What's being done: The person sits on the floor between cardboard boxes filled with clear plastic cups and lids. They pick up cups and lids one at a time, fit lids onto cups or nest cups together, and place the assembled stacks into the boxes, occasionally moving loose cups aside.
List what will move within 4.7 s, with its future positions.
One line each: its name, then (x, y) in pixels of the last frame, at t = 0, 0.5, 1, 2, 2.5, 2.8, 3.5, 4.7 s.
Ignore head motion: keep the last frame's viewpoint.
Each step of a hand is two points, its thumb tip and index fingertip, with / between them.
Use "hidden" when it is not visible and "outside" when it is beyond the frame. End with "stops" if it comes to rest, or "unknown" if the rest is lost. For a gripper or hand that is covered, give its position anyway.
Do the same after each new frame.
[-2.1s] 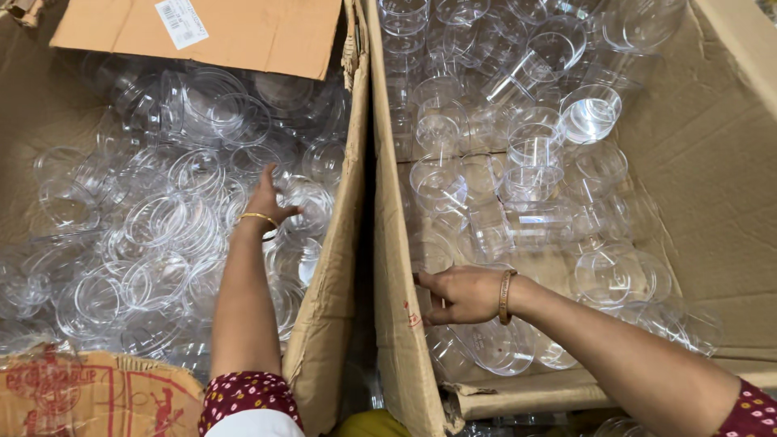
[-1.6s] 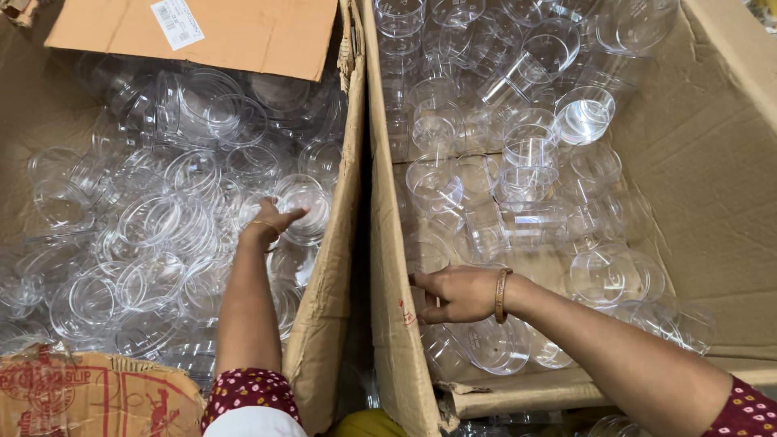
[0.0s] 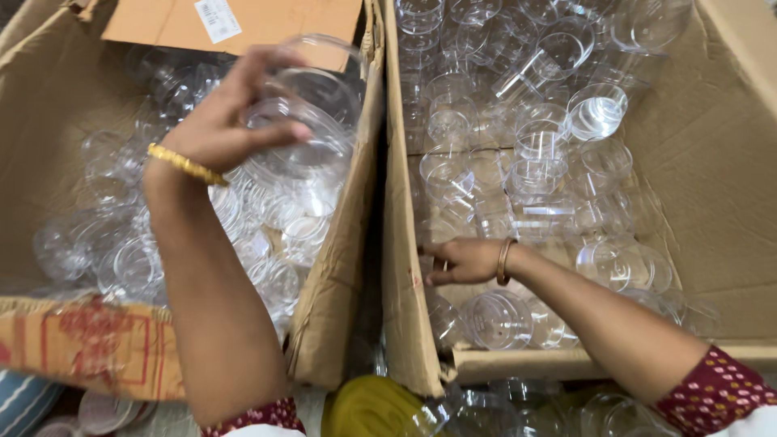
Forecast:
plain cardboard box of clear cups: (571, 176) (571, 176) (571, 176) (571, 176) (571, 176) (571, 176) (571, 176) (549, 160)
bunch of clear plastic lids: (306, 112) (518, 416) (518, 416) (518, 416) (518, 416) hidden hidden hidden
bunch of clear plastic lids: hidden hidden (322, 200) (324, 202) (311, 144) outside outside outside
left hand: (309, 146)/(306, 80) (428, 235)/(444, 222) (317, 226)/(307, 176) (334, 201)/(311, 177) (290, 163)/(299, 106) outside/(537, 395) (441, 239)/(431, 232) (371, 190)/(359, 186)
right hand: (428, 284)/(422, 256) (425, 271)/(415, 245) (434, 294)/(431, 269) (435, 301)/(436, 281) (426, 271)/(415, 246) (430, 246)/(422, 224) (443, 248)/(432, 232) (705, 194)/(712, 169)

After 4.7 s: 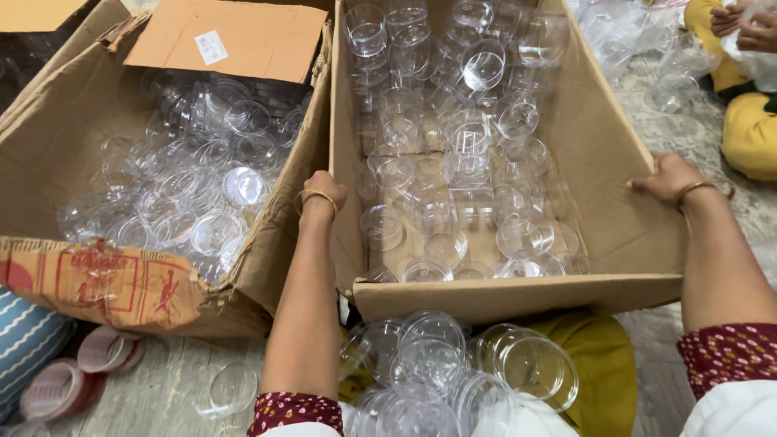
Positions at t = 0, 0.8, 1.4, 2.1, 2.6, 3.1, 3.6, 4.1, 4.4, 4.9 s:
plain cardboard box of clear cups: (486, 158) (503, 194) (515, 177) (495, 171) (502, 199) (505, 193) stops
clear plastic cup: hidden hidden hidden hidden hidden hidden hidden (472, 167) (445, 181) (450, 186)
left hand: (339, 188)/(330, 186) (315, 241)/(293, 206) (328, 188)/(316, 164) (337, 182)/(322, 172) (337, 184)/(332, 174) (346, 309)/(358, 301) (361, 323)/(367, 319) (372, 342)/(384, 323) (385, 352)/(395, 327) (400, 369)/(414, 351)
right hand: (627, 185)/(634, 165) (701, 215)/(728, 194) (678, 195)/(701, 171) (637, 187)/(662, 165) (654, 207)/(660, 191) (447, 332)/(427, 308) (469, 341)/(457, 318) (510, 158)/(495, 148) (468, 173)/(462, 169) (474, 171)/(470, 169)

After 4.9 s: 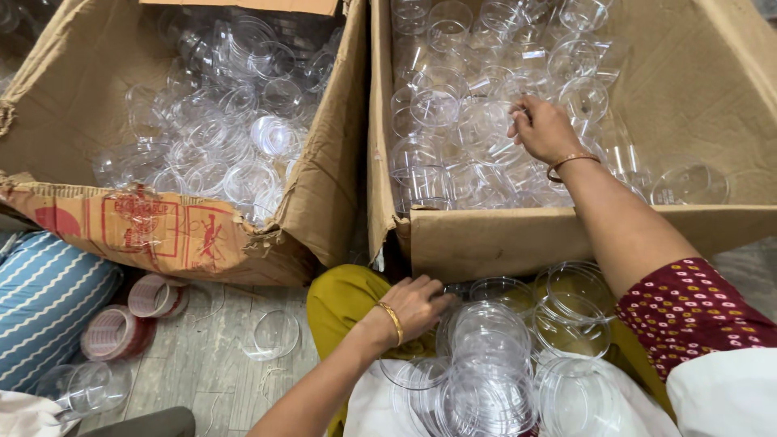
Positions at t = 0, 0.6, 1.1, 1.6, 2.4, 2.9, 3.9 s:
clear plastic cup: (488, 131) (489, 128) (485, 133) (478, 133) (468, 153) (504, 131) (516, 103)
clear plastic cup: hidden hidden hidden hidden (421, 181) (442, 137) (460, 130)
left hand: (436, 318)/(450, 300) (449, 318)/(447, 299) (441, 310)/(444, 291) (493, 352)/(510, 315) (420, 162)/(416, 146) (426, 114)/(420, 130) (468, 140)/(436, 97)
right hand: (516, 113)/(511, 112) (515, 112)/(509, 109) (510, 116)/(506, 113) (499, 120)/(493, 118) (488, 158)/(480, 145) (525, 117)/(516, 120) (512, 118)/(514, 113)

